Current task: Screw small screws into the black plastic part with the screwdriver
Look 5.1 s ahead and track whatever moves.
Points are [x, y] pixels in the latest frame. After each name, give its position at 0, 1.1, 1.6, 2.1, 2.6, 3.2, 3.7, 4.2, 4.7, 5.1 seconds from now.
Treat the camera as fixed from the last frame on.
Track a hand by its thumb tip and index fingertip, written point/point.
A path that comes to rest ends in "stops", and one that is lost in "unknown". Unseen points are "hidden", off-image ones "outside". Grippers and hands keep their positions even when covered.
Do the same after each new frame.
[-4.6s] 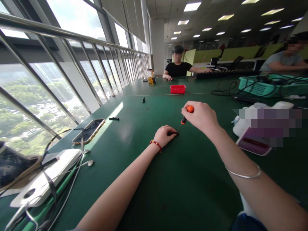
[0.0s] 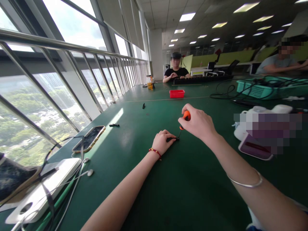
orange and black screwdriver: [183, 125] [184, 125] [183, 126] [185, 126] [184, 125] [183, 126] [184, 125] [179, 127] [179, 128] [175, 123]
right hand: [180, 117]/[183, 118] [183, 116]/[184, 113] [180, 115]/[184, 117] [181, 113]/[186, 120] [182, 115]/[184, 115] [178, 117]/[185, 120] [180, 116]/[184, 122] [177, 119]/[180, 124] [175, 118]/[181, 126] [172, 116]/[175, 117]

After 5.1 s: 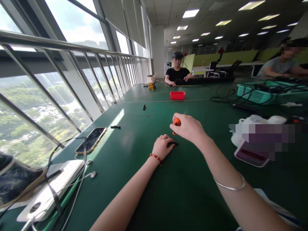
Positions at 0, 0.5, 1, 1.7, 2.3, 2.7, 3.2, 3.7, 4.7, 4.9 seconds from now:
orange and black screwdriver: [175, 130] [180, 129] [179, 129] [177, 128] [178, 129] [178, 126] [177, 127] [176, 129] [181, 134] [177, 133]
right hand: [172, 123]/[175, 125] [179, 119]/[182, 126] [178, 122]/[180, 126] [176, 121]/[179, 125] [177, 123]/[179, 123] [179, 116]/[181, 124] [176, 118]/[179, 125] [177, 123]/[177, 125] [185, 140]/[180, 137] [179, 142]/[176, 140]

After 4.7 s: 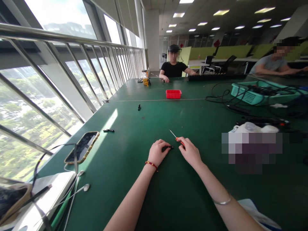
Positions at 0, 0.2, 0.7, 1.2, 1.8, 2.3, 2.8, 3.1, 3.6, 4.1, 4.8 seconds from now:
orange and black screwdriver: [178, 139] [174, 139] [173, 140] [173, 141] [174, 139] [172, 138] [172, 136] [172, 137] [173, 137] [173, 138] [187, 134]
left hand: [169, 148]/[171, 147] [169, 148]/[170, 147] [171, 148]/[171, 149] [170, 147]/[171, 148] [170, 146]/[171, 147] [168, 143]/[170, 145] stops
right hand: [181, 146]/[177, 143] [176, 148]/[173, 145] [172, 149]/[172, 147] [172, 149]/[171, 148] [173, 146]/[171, 144] [171, 145]/[171, 144] [172, 144]/[171, 142] [172, 144]/[171, 143] [172, 144]/[171, 143] [172, 145]/[171, 144] [185, 124]/[189, 130]

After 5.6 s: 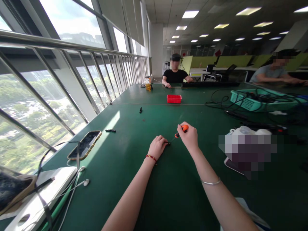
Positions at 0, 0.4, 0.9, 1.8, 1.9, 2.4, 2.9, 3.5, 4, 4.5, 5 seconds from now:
orange and black screwdriver: [179, 134] [176, 134] [178, 134] [178, 135] [177, 134] [177, 136] [178, 139] [174, 148] [179, 145] [182, 143] [181, 143]
small black plastic part: [167, 144] [168, 143] [168, 143] [168, 144] [168, 144] [168, 143] [168, 145] [168, 145] [168, 145] [163, 145] [113, 145]
left hand: [167, 143]/[168, 144] [167, 143]/[168, 144] [167, 143]/[168, 144] [167, 143]/[168, 144] [167, 143]/[168, 144] [168, 143]/[168, 144] [165, 141]/[166, 141] [168, 153]/[168, 153] [168, 153]/[168, 152] [163, 147]/[163, 147] [117, 145]/[115, 146]
right hand: [178, 126]/[181, 132] [176, 128]/[178, 126] [177, 127]/[179, 125] [176, 127]/[179, 128] [176, 130]/[177, 126] [173, 132]/[173, 136] [175, 142]/[174, 142] [172, 154]/[171, 153] [175, 150]/[174, 148] [178, 148]/[177, 145] [178, 149]/[176, 146]

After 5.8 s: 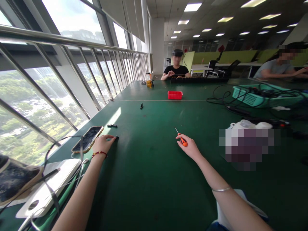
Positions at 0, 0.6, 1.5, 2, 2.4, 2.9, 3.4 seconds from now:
orange and black screwdriver: [181, 137] [181, 137] [184, 132] [181, 128] stops
small black plastic part: [114, 138] [115, 139] [167, 140] stops
left hand: [116, 137]/[113, 138] [119, 138]/[117, 139] [169, 141]/[169, 140] stops
right hand: [178, 142]/[176, 140] [176, 141]/[175, 139] [187, 127]/[187, 130] [181, 120]/[183, 125] [180, 122]/[182, 126] [180, 120]/[182, 127] [177, 121]/[180, 125]

